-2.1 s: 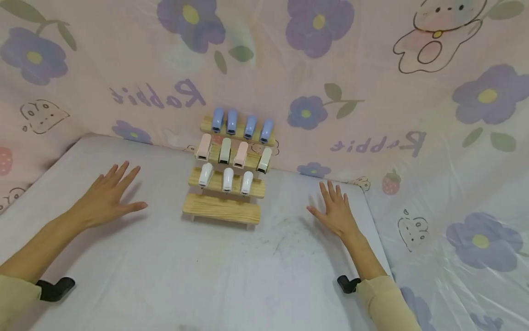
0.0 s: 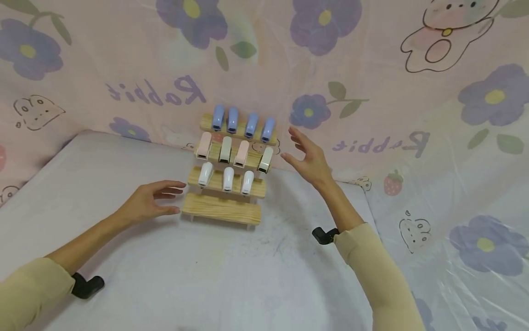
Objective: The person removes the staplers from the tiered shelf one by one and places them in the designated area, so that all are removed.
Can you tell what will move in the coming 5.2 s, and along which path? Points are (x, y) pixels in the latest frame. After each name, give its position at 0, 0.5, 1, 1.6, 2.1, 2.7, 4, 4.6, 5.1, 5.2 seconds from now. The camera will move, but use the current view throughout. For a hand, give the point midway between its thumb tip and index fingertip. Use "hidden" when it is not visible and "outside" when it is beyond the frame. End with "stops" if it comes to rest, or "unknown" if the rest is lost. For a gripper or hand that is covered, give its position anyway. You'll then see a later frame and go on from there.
blue mini stapler: (268, 129) (268, 129) (268, 129) (269, 129) (280, 132) (287, 144) (288, 168) (283, 175) stops
left hand: (182, 199) (188, 203) (192, 205) stops
right hand: (288, 141) (279, 132) (272, 130) (270, 129) (282, 132) (288, 144) (290, 167) (286, 175) stops

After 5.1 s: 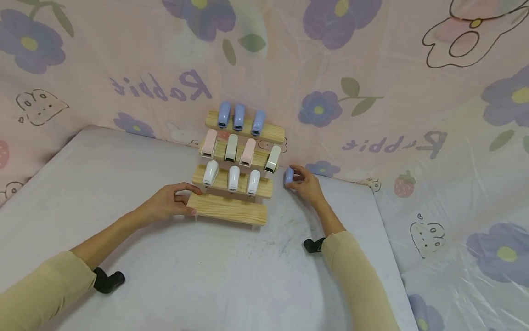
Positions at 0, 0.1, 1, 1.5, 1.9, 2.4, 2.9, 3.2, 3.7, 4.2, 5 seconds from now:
right hand: (290, 176) (291, 176) (295, 172) (300, 162) (302, 155) (299, 145) (292, 134) (283, 130) (273, 125) (262, 121) (265, 123)

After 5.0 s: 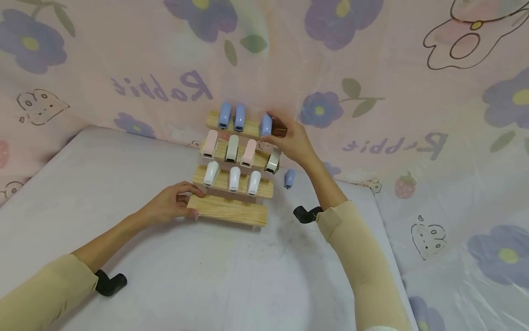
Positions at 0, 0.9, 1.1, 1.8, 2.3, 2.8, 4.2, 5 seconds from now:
blue mini stapler: (265, 126) (296, 133) (298, 136) (305, 151) (304, 162) (302, 171) (297, 179) (296, 181)
right hand: (266, 124) (298, 132) (301, 135) (307, 149) (307, 161) (306, 170) (300, 177) (304, 156)

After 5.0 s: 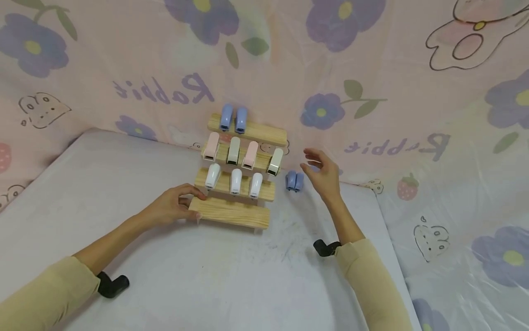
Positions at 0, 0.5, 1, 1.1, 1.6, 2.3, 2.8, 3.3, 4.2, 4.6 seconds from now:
blue mini stapler: (241, 120) (241, 120) (241, 120) (241, 120) (241, 120) (241, 120) (241, 119) (243, 119) (271, 119) (287, 126)
right hand: (306, 157) (300, 145) (283, 136) (280, 134) (266, 126) (252, 117) (243, 116) (244, 117) (273, 119) (289, 126)

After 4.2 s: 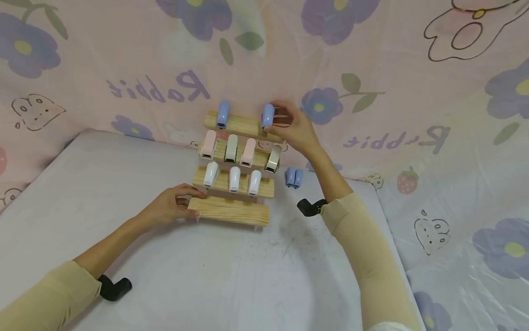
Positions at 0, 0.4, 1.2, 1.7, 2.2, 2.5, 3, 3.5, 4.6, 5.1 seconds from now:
blue mini stapler: (268, 116) (284, 122) (301, 142) (307, 155) (311, 169) (310, 172) (306, 178) stops
right hand: (270, 116) (287, 122) (304, 142) (310, 156) (315, 169) (314, 173) (310, 178) (309, 180) (312, 158) (298, 145)

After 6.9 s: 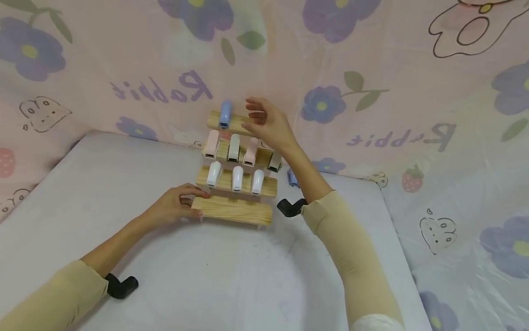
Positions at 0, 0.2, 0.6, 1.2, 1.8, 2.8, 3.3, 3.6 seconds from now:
blue mini stapler: (226, 114) (226, 114) (225, 113) (225, 113) (234, 111) (274, 117) (290, 124) (299, 128)
right hand: (245, 111) (235, 111) (226, 109) (223, 111) (232, 110) (274, 115) (291, 121) (299, 127)

